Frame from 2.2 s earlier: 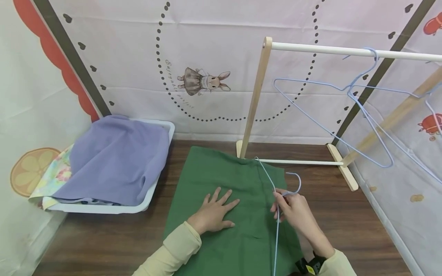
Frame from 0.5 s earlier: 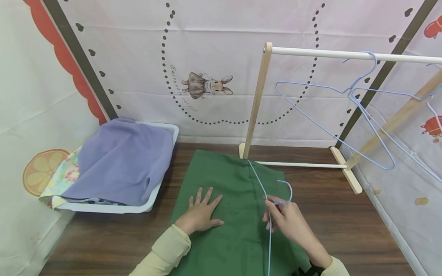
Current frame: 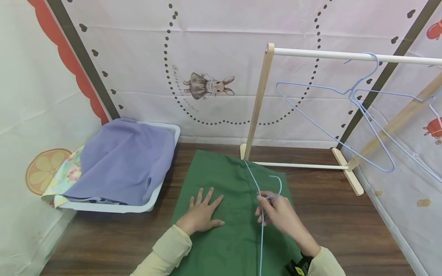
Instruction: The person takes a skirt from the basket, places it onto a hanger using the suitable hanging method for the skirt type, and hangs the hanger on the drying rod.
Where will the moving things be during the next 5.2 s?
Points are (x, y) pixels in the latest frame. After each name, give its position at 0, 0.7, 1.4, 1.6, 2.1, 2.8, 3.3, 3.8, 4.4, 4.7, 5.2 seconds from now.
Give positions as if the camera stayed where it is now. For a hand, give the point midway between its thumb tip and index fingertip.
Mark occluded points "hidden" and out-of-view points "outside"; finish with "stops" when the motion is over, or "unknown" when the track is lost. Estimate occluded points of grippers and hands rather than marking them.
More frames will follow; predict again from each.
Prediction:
green skirt: (236, 217) (235, 217) (232, 216) (232, 215) (232, 215) (254, 220) (259, 228) (250, 234) (251, 242) (247, 237) (250, 223)
blue wire hanger: (262, 209) (252, 209) (245, 209) (244, 206) (248, 203) (277, 185) (281, 181) (278, 187) (276, 187) (271, 183) (253, 161)
right hand: (246, 195) (237, 200) (232, 195) (232, 192) (234, 189) (258, 173) (273, 185) (265, 192) (265, 190) (276, 197) (291, 211)

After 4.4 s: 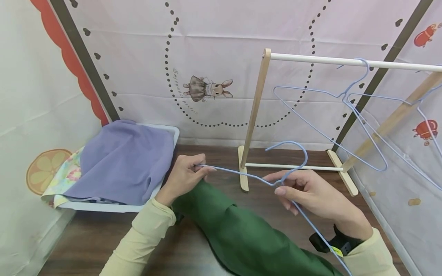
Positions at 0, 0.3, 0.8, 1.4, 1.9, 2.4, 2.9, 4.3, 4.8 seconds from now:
green skirt: (249, 238) (245, 233) (248, 219) (242, 210) (244, 203) (243, 202) (249, 210) (305, 197) (326, 192)
blue wire hanger: (273, 185) (268, 181) (251, 160) (243, 151) (243, 147) (244, 149) (248, 152) (329, 131) (362, 121)
left hand: (199, 172) (190, 168) (175, 161) (167, 159) (164, 163) (168, 168) (171, 170) stops
right hand: (262, 187) (272, 195) (287, 208) (291, 199) (303, 184) (298, 182) (296, 177) (391, 184) (417, 195)

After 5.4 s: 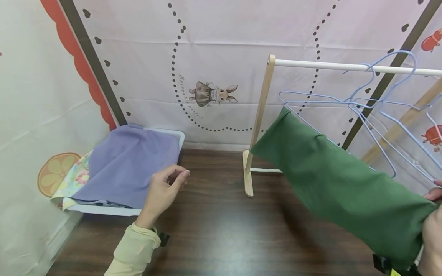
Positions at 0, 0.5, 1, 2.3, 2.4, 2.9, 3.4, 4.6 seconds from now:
green skirt: (338, 184) (329, 169) (324, 162) (336, 166) (340, 166) (339, 160) (340, 161) (344, 165)
blue wire hanger: (373, 112) (367, 105) (357, 101) (367, 106) (371, 106) (378, 106) stops
blue wire hanger: (347, 104) (347, 104) (347, 104) (362, 104) (368, 104) (383, 104) stops
left hand: (180, 174) (179, 177) (178, 179) (180, 181) (180, 181) (180, 182) stops
right hand: (426, 182) (401, 165) (389, 159) (390, 155) (393, 155) (385, 158) (387, 166) (405, 165)

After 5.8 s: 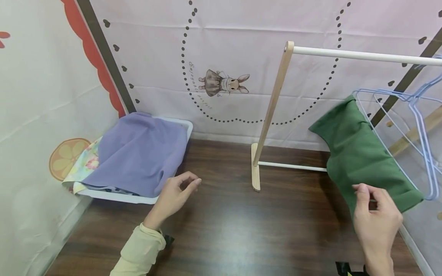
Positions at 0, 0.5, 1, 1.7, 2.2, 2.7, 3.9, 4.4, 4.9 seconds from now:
purple skirt: (140, 155) (140, 155) (140, 155) (140, 155) (138, 152) (142, 158) (185, 183) (201, 198) (241, 233)
left hand: (192, 182) (193, 181) (179, 165) (170, 165) (162, 160) (176, 148) (237, 177) (255, 200) (251, 204)
right hand: (349, 184) (331, 189) (326, 191) (323, 195) (324, 198) (316, 200) (258, 199) (244, 206) (244, 213)

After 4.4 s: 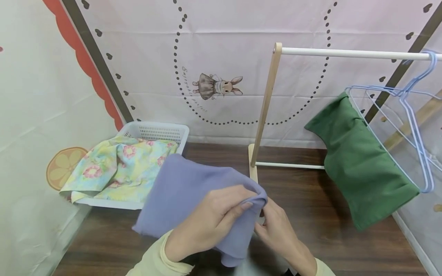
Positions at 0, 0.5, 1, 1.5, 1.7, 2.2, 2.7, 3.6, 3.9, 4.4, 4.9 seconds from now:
purple skirt: (195, 201) (235, 234) (224, 225) (228, 212) (229, 212) (233, 215) (241, 216) (241, 207) (245, 210) (247, 209) (247, 203)
left hand: (248, 201) (244, 205) (210, 190) (190, 175) (187, 171) (187, 178) (183, 183) (168, 161) (174, 162) (175, 168) (165, 158)
right hand: (240, 207) (241, 214) (271, 191) (292, 182) (293, 181) (303, 181) (309, 180) (321, 181) (315, 185) (318, 187) (330, 187)

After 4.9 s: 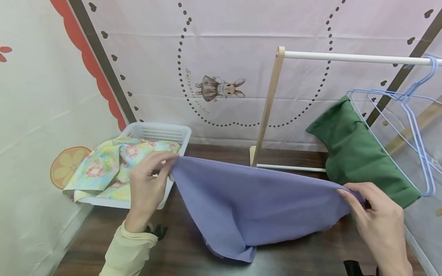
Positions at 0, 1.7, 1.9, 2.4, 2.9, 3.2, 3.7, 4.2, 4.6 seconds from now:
purple skirt: (249, 203) (250, 213) (238, 222) (238, 215) (239, 215) stops
left hand: (168, 158) (160, 140) (183, 152) (190, 154) (194, 159) (196, 163) (201, 173) (200, 180) (203, 179)
right hand: (331, 189) (325, 184) (289, 185) (279, 172) (276, 166) (276, 166) (273, 171) (280, 176) (283, 175)

